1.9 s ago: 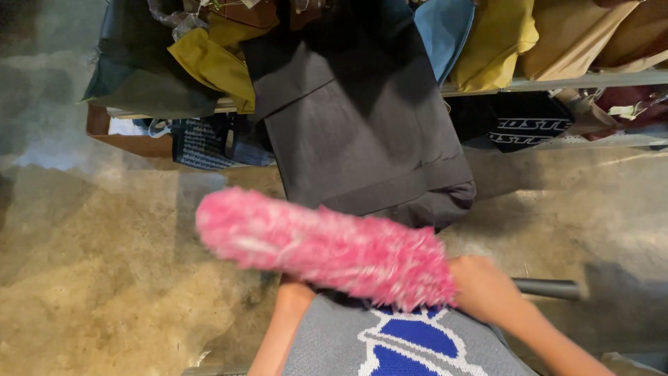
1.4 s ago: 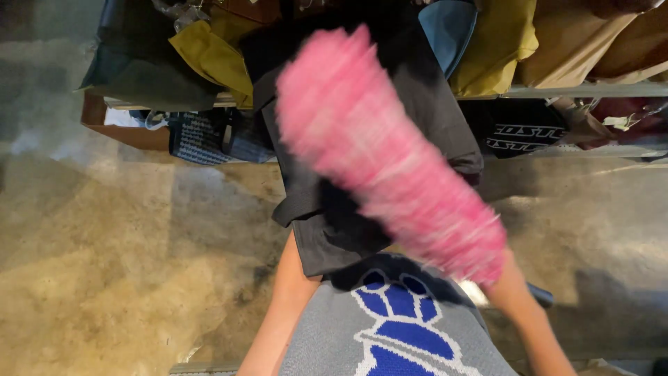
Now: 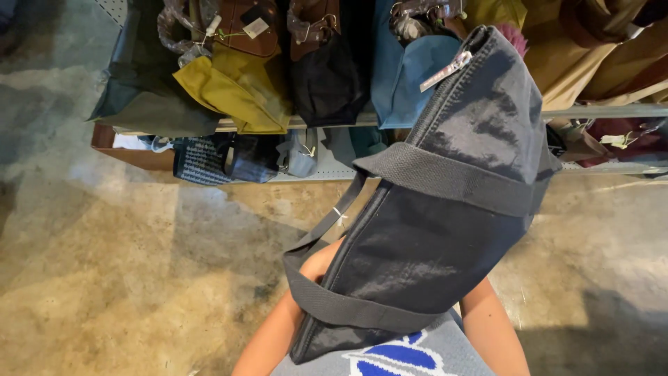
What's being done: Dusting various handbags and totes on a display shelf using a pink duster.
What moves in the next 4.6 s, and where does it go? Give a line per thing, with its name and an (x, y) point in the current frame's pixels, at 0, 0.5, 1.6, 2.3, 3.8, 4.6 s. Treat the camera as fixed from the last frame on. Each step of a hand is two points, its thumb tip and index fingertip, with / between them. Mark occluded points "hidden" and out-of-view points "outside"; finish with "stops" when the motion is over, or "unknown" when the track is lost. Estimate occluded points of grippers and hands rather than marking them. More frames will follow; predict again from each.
pink fluffy duster: (511, 40) (504, 38) (464, 156) (431, 198) (351, 146) (553, 144)
black zippered tote bag: (428, 204) (430, 204) (334, 169) (342, 164) (305, 259) (348, 232)
left hand: (359, 253)/(367, 230) (296, 221)/(290, 200) (310, 195)/(314, 176) (308, 186)/(311, 177) (333, 211)/(316, 201) (326, 238)/(329, 223)
right hand: (460, 187)/(444, 187) (456, 204)/(441, 201) (455, 227)/(450, 241) (428, 234)/(422, 237) (420, 256)/(420, 243) (443, 243)/(459, 208)

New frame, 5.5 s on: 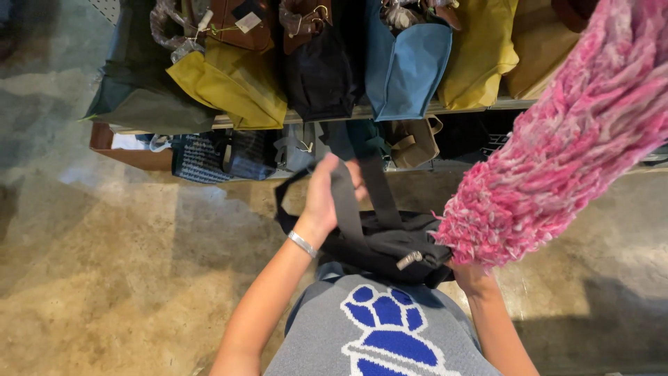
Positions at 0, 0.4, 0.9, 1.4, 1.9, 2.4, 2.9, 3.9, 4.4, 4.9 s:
pink fluffy duster: (553, 157) (548, 166) (537, 145) (513, 125) (415, 157) (389, 184) (299, 219) (434, 152) (372, 155) (456, 122)
black zippered tote bag: (384, 242) (391, 227) (378, 212) (357, 227) (346, 224) (323, 193) (322, 155) (347, 194) (350, 226) (349, 211)
left hand: (332, 157)/(355, 167) (284, 162)/(293, 141) (322, 235)/(330, 239) (323, 194)/(343, 201) (332, 207)/(341, 207) (298, 184)/(324, 182) (292, 171)/(322, 171) (310, 201)/(331, 196) (309, 219)/(327, 208) (308, 237)/(324, 224)
right hand: (445, 245)/(450, 225) (439, 229)/(449, 211) (434, 208)/(444, 195) (400, 242)/(403, 220) (406, 280)/(409, 252) (418, 270)/(418, 253) (398, 276)/(402, 272) (440, 216)/(439, 212) (434, 238)/(434, 218) (465, 229)/(465, 208)

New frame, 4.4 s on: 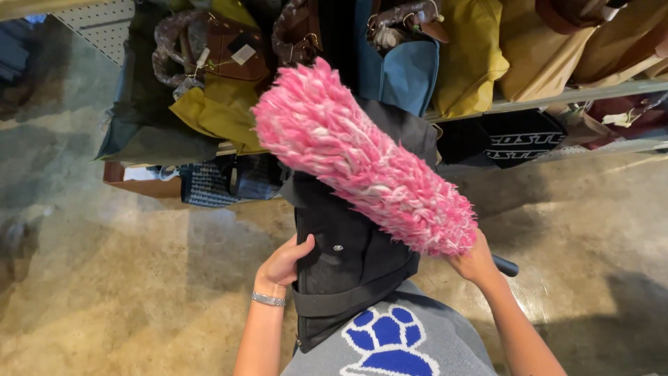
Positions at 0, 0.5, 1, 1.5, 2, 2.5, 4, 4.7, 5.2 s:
pink fluffy duster: (371, 167) (450, 130) (490, 127) (321, 200) (321, 201) (310, 200) (462, 134) (433, 162) (395, 195)
black zippered tote bag: (353, 240) (351, 225) (354, 214) (335, 240) (330, 251) (336, 150) (345, 214) (315, 205) (270, 181)
left hand: (311, 236)/(329, 223) (311, 254)/(327, 239) (301, 243)/(320, 229) (292, 227)/(306, 214) (290, 225)/(304, 213) (287, 205)/(314, 209) (308, 261)/(315, 238) (276, 203)/(295, 196) (246, 198)/(270, 186)
right hand: (438, 246)/(437, 226) (467, 235)/(466, 215) (487, 217)/(490, 206) (403, 265)/(407, 260) (397, 269)/(402, 264) (405, 276)/(413, 247) (437, 205)/(405, 203) (431, 253)/(435, 245) (419, 270)/(418, 255)

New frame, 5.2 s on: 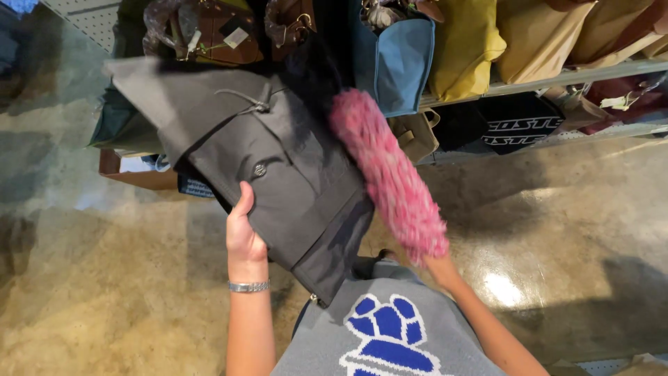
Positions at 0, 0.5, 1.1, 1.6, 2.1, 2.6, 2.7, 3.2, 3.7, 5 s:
pink fluffy duster: (394, 180) (319, 214) (341, 235) (412, 170) (401, 147) (352, 115) (383, 113) (410, 125) (383, 130) (278, 328)
black zippered tote bag: (266, 167) (290, 147) (301, 154) (302, 193) (331, 210) (347, 242) (353, 229) (344, 217) (337, 213) (310, 148)
left hand: (242, 185)/(266, 173) (261, 191)/(283, 188) (267, 194)/(288, 188) (268, 198)/(290, 189) (301, 227)/(317, 216) (337, 243)/(344, 234) (340, 247)/(345, 242) (321, 226)/(333, 217) (311, 211)/(328, 203) (246, 142)/(278, 131)
right hand: (419, 254)/(418, 239) (396, 285)/(402, 276) (412, 283)/(408, 275) (431, 258)/(431, 245) (422, 219)/(420, 206) (428, 234)/(421, 225) (422, 229)/(416, 223) (412, 235)/(410, 230) (403, 235)/(397, 216) (374, 312)/(388, 300)

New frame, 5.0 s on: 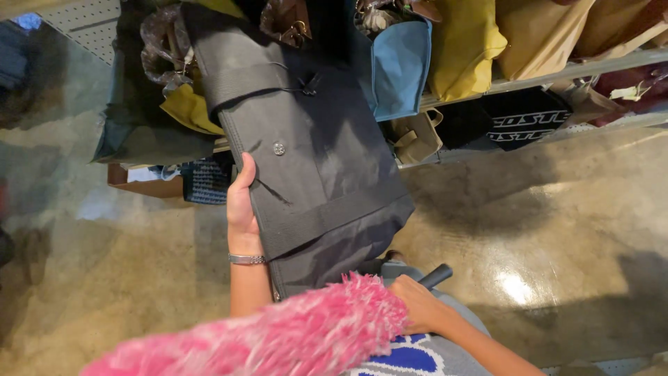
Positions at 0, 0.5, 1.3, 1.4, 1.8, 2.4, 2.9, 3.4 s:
pink fluffy duster: (282, 336) (413, 193) (434, 131) (389, 130) (423, 153) (398, 148) (391, 126) (400, 128)
black zippered tote bag: (308, 157) (298, 168) (334, 215) (341, 236) (350, 218) (336, 235) (338, 228) (316, 213)
left hand: (244, 154)/(276, 141) (249, 167)/(271, 148) (306, 225)/(318, 216) (326, 235)/(334, 219) (335, 231)/(343, 215) (332, 201)/(336, 189) (333, 206)/(332, 199) (291, 210)/(301, 200)
right hand: (378, 319)/(392, 306) (430, 273)/(429, 269) (425, 246)/(419, 242) (415, 241)/(410, 233) (430, 227)/(426, 233) (424, 244)/(418, 236) (420, 218)/(416, 208) (417, 231)/(412, 214)

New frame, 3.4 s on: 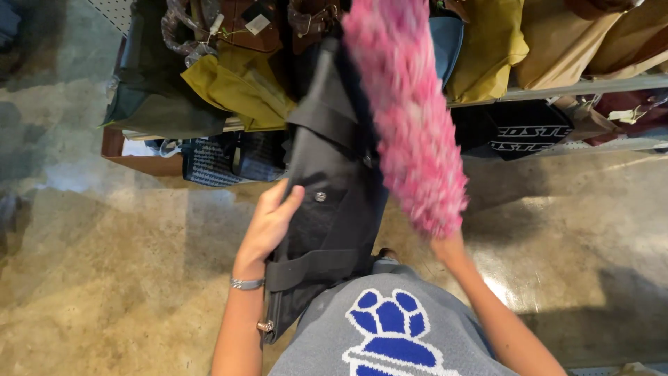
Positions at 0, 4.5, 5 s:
black zippered tote bag: (326, 193) hidden (346, 131)
left hand: (302, 188)/(311, 179) (338, 120)/(329, 117) (345, 151)/(339, 150)

